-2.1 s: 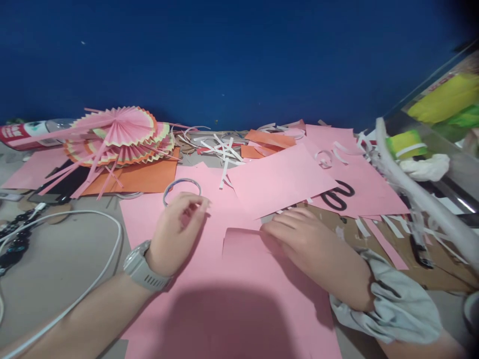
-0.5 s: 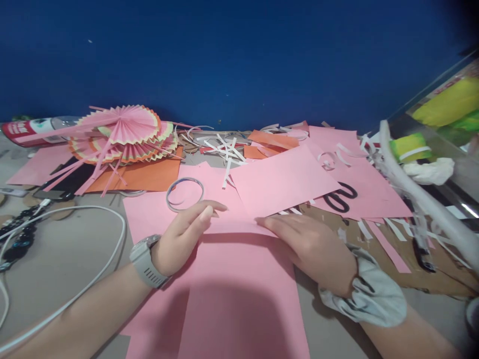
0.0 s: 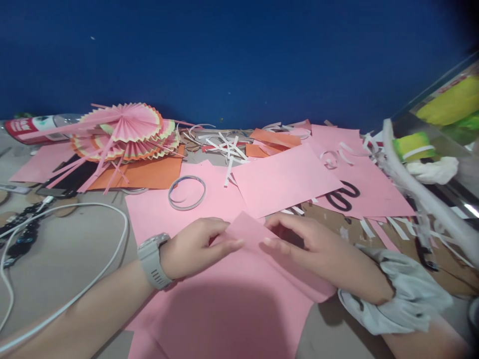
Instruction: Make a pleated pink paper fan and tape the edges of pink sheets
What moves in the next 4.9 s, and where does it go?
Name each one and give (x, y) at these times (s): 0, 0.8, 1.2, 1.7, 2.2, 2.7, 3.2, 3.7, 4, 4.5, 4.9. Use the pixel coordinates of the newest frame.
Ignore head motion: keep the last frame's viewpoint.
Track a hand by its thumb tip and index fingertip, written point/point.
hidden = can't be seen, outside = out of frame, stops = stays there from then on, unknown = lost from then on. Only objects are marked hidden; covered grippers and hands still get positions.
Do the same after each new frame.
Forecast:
pink paper sheet: (243, 284) (246, 279) (244, 290) (242, 288) (238, 287) (237, 286) (247, 265) (248, 226) (244, 222) (235, 209) (239, 217)
narrow pink paper offcut: hidden hidden hidden hidden hidden (288, 259) (304, 235) (301, 217) (307, 214) (292, 201) (294, 195)
left hand: (243, 240)/(225, 249) (235, 222)/(217, 237) (241, 232)/(230, 240) (244, 235)/(223, 246) (242, 226)/(222, 241) (244, 236)/(217, 244) (231, 240)/(226, 226) (209, 199)/(212, 202) (205, 197)/(207, 209) (210, 199)/(211, 195) (207, 198)/(205, 208)
right hand: (265, 238)/(268, 239) (266, 222)/(264, 240) (253, 241)/(258, 261) (255, 220)/(261, 230) (260, 216)/(263, 228) (270, 210)/(280, 228) (297, 198)/(298, 210) (312, 187)/(312, 202) (314, 186)/(308, 198) (301, 194)/(299, 207) (304, 194)/(308, 212)

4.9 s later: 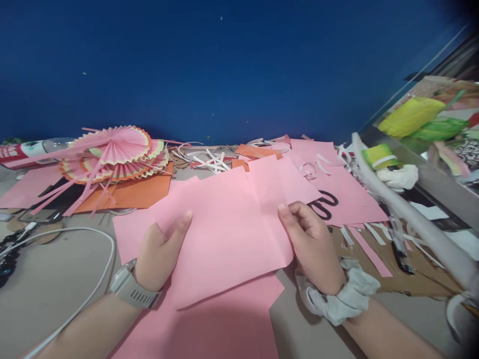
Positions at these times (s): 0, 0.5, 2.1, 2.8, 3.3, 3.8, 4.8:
pink paper sheet: (223, 234) (215, 232) (216, 210) (220, 210) (246, 224) (253, 211) (263, 193)
narrow pink paper offcut: (273, 209) (279, 206) (290, 197) (289, 196) (306, 194) hidden hidden
left hand: (192, 217)/(192, 226) (191, 216)/(193, 218) (179, 210)/(177, 219) (179, 210)/(178, 217) (203, 237)/(196, 252) (147, 236)/(160, 238) (216, 267)/(223, 274)
right hand: (281, 209)/(287, 225) (285, 209)/(290, 226) (289, 210)/(292, 218) (292, 204)/(302, 185) (278, 211)/(276, 211) unknown

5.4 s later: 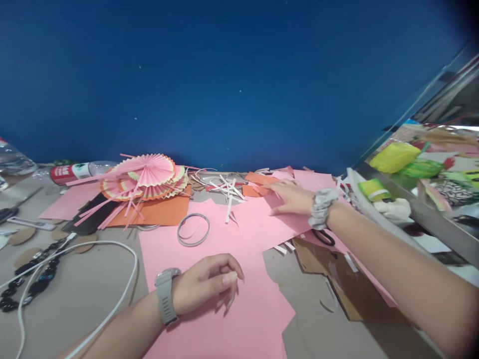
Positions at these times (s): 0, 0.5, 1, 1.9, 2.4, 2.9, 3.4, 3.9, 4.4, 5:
pink paper sheet: (266, 219) (271, 215) (263, 214) (310, 179) (305, 201) stops
second pink paper sheet: (269, 227) (276, 223) (269, 223) (317, 191) (317, 214) stops
pale yellow paper strip: hidden hidden hidden hidden hidden (228, 210) (253, 253) (250, 247) (261, 268) (255, 235)
long white paper strip: hidden hidden (237, 248) (237, 248) (237, 248) (237, 248) (237, 248) (249, 224) (263, 239) (263, 239)
left hand: (239, 273)/(242, 282) (240, 272)/(242, 282) (241, 272)/(242, 282) (253, 313)/(259, 295) (262, 348)/(275, 289) (239, 259)/(244, 272) (241, 264)/(248, 278) (238, 261)/(251, 267) (242, 269)/(238, 291) (240, 273)/(229, 291)
right hand: (269, 211)/(263, 190) (274, 188)/(276, 192) (271, 191)/(271, 184) (342, 190)/(334, 186) (233, 231)/(228, 222) (231, 205)/(231, 213) (273, 240)/(271, 246) (273, 247)/(264, 241) (276, 255)/(264, 257) (255, 272)/(246, 254)

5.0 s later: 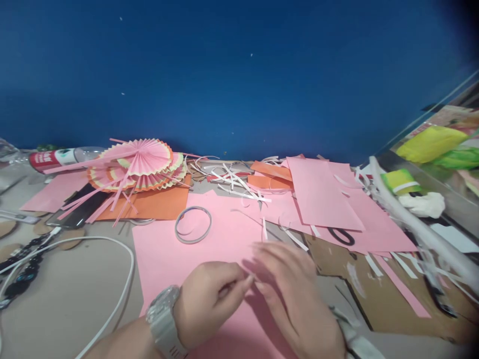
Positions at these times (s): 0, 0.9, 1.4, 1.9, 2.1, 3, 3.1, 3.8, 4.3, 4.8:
pale yellow paper strip: (263, 234) (253, 231) (250, 232) (250, 232) (251, 232) (252, 232) (252, 232) (250, 235) (250, 235) (245, 235)
left hand: (246, 278)/(232, 299) (240, 258)/(248, 280) (240, 258)/(249, 281) (239, 258)/(249, 282) (239, 259)/(249, 283) (240, 262)/(250, 280) (241, 267)/(252, 285) (241, 270)/(248, 290) (236, 275)/(248, 291) (239, 275)/(249, 292)
right hand: (264, 279)/(253, 258) (252, 271)/(236, 253) (255, 274)/(235, 251) (255, 275)/(236, 251) (255, 276)/(236, 253) (253, 273)/(238, 255) (249, 271)/(240, 260) (251, 273)/(244, 272) (259, 256)/(252, 260) (250, 269)/(245, 267)

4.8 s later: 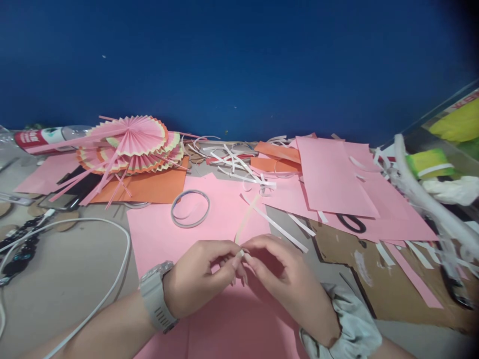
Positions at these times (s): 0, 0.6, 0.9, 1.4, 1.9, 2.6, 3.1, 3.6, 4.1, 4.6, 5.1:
right hand: (249, 255)/(243, 253) (255, 250)/(244, 264) (251, 252)/(247, 268) (254, 250)/(246, 267) (251, 249)/(250, 268) (253, 250)/(248, 269) (249, 253)/(247, 271) (253, 251)/(249, 272) (250, 253)/(246, 272) (253, 250)/(248, 272) (254, 250)/(251, 272)

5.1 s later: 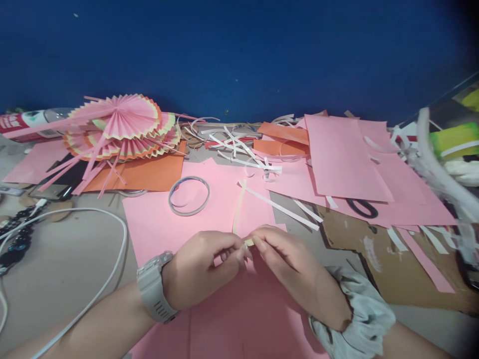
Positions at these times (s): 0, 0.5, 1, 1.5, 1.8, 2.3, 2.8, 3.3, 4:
pale yellow paper strip: (239, 209) (240, 209) (249, 196) (256, 199) (257, 202) (266, 264) (244, 273) (242, 278) (323, 309)
white tape backing strip: hidden (242, 244) (171, 173) (163, 167) (158, 164) (171, 184) stops
left hand: (237, 254)/(252, 267) (241, 249)/(249, 264) (117, 163)/(120, 189) unknown
right hand: (257, 237)/(254, 260) (259, 233)/(249, 244) (292, 205)/(282, 215) (302, 203)/(294, 218) (303, 208)/(291, 222) (272, 277)/(270, 280) (278, 289)/(263, 268) (259, 274)/(254, 282) (325, 302)/(328, 314)

